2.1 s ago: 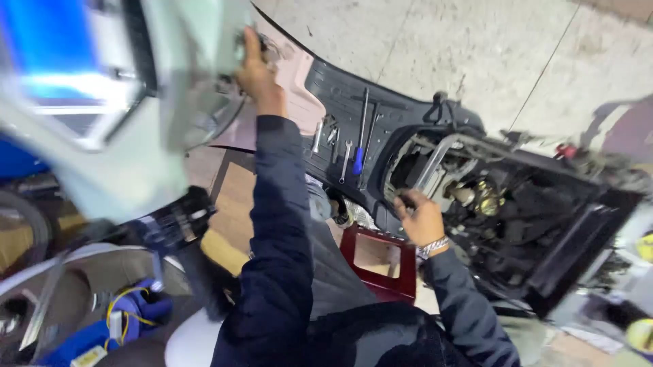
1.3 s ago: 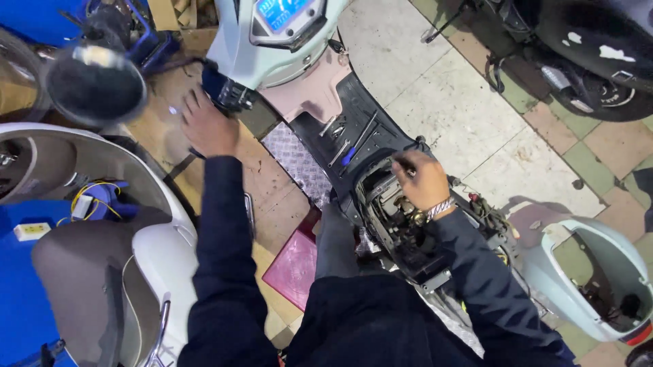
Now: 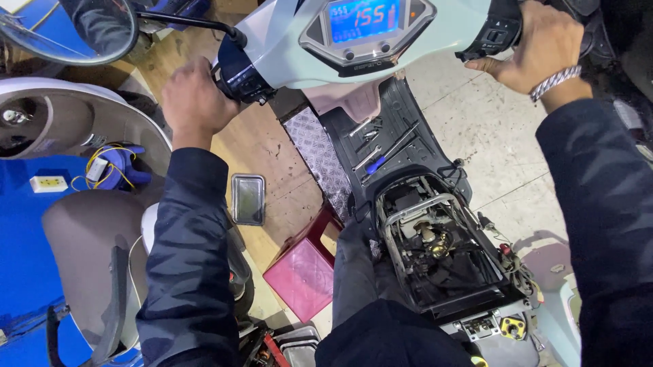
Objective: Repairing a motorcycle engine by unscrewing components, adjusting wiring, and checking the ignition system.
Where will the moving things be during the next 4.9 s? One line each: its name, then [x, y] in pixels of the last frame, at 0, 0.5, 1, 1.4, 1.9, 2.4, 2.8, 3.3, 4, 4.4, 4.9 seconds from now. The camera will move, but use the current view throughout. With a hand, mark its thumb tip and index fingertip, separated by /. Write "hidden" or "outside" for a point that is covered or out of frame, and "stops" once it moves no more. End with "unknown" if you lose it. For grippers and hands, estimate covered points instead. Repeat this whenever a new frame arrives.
left hand: [235, 89]/[207, 82] [242, 90]/[209, 76] [271, 110]/[254, 96] [454, 248]/[456, 243] [455, 240]/[474, 239] [448, 238]/[455, 235] [467, 237]/[463, 229] [462, 235]/[471, 227] [462, 233]/[473, 223] [431, 244]/[432, 242] [435, 247]/[435, 245]

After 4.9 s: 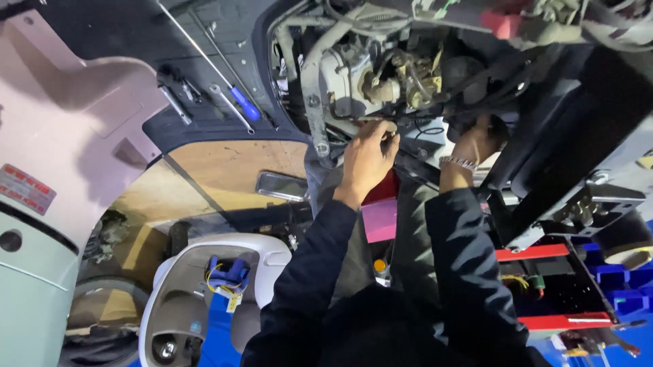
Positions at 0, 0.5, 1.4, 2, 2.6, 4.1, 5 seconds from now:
black hose with coiled spring sleeve: [410, 73] [410, 73] hidden hidden [402, 34] [417, 35] [422, 31]
left hand: [398, 135]/[394, 130] [420, 115]/[412, 105] [451, 67]/[445, 56] [441, 74]/[444, 39] [388, 68]/[384, 44] [387, 54]/[386, 41] [384, 68]/[377, 51]
right hand: [487, 116]/[482, 118] [491, 128]/[486, 132] [501, 84]/[484, 99] [445, 30]/[465, 12] [421, 24]/[454, 26] [441, 49]/[446, 31] [442, 45]/[447, 43]

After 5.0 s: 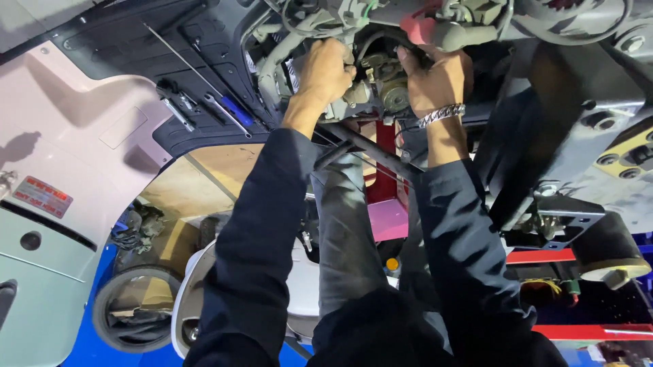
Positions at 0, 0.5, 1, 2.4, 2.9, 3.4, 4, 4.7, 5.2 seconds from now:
left hand: [356, 72]/[349, 55] [353, 76]/[347, 64] [360, 114]/[355, 104] outside outside outside outside outside outside
right hand: [401, 47]/[410, 43] [399, 40]/[420, 39] [393, 92]/[421, 58] outside outside outside outside outside outside

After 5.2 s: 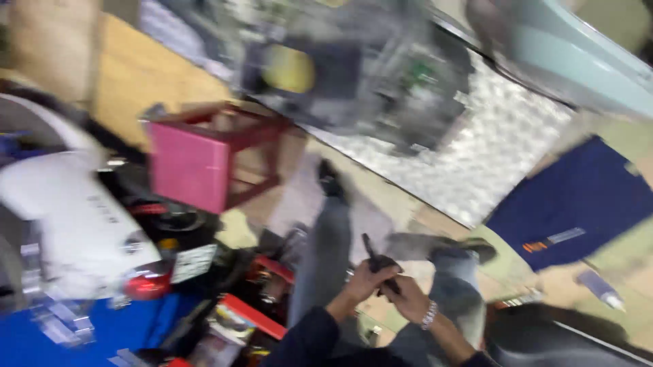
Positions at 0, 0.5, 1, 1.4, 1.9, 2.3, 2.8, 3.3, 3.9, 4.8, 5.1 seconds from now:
red and black pliers: [377, 263] [246, 183] [223, 70] [265, 51] [278, 16] [288, 10] [294, 12] [295, 7] [296, 4] [290, 21] [293, 14]
left hand: [398, 270]/[395, 276] [256, 181]/[253, 183] [231, 79]/[213, 81] [266, 2]/[261, 15] [273, 24]/[266, 23] [278, 10]/[279, 8] [293, 10]/[287, 5] [296, 12]/[286, 9] [300, 6]/[289, 5] [281, 10]/[276, 12] [279, 3]/[294, 2]
right hand: [380, 287]/[380, 293] [260, 213]/[259, 206] [210, 104]/[219, 104] [244, 65]/[250, 67] [230, 7]/[231, 21] [241, 10]/[244, 23] [252, 24]/[255, 34] [251, 23]/[255, 32] [250, 24]/[255, 29] [250, 28]/[255, 32] [251, 31]/[256, 35]

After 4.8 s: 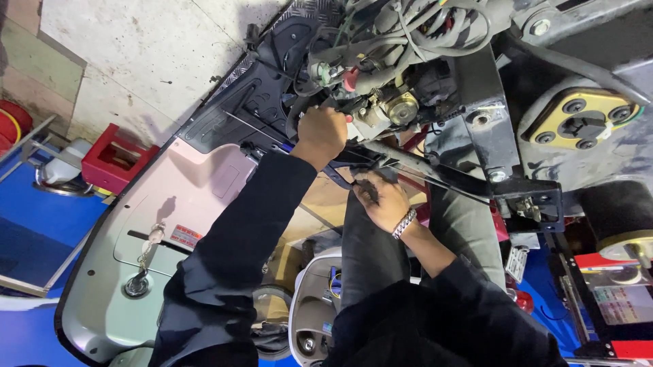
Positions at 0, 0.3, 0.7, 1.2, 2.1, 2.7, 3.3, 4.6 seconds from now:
red and black pliers: [345, 114] [344, 112] [345, 110] [341, 115] [297, 141] [283, 145] stops
black hose with coiled spring sleeve: hidden hidden hidden hidden [367, 83] [374, 61] [360, 86] [355, 66]
left hand: [334, 126]/[331, 130] [330, 131]/[332, 108] [335, 108]/[328, 123] [331, 131]/[327, 136] [295, 148]/[278, 148] [349, 93]/[346, 85] [353, 97]/[347, 83] [357, 89]/[355, 84]
right hand: [357, 188]/[356, 178] [359, 188]/[360, 177] [358, 189]/[359, 179] [363, 191]/[364, 180] [388, 100]/[396, 79] [420, 37]/[440, 26] [355, 94]/[366, 79] [348, 71]/[356, 75]

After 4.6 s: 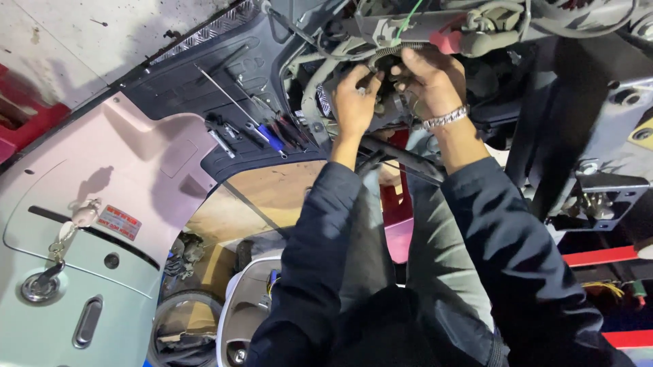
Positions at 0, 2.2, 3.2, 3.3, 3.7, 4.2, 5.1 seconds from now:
black cable with metal tip: hidden hidden [464, 97] [466, 96] [474, 98] [478, 79] [388, 91]
left hand: [379, 77]/[375, 72] [423, 100]/[425, 90] [443, 103]/[443, 90] [434, 97]/[431, 79] [410, 140]/[410, 131] [420, 153]/[418, 149] [370, 90]/[376, 82]
right hand: [402, 49]/[406, 57] [495, 107]/[511, 81] [484, 106]/[476, 114] [487, 111]/[477, 124] [490, 110]/[468, 117] [493, 86]/[473, 88] [422, 84]/[425, 91]

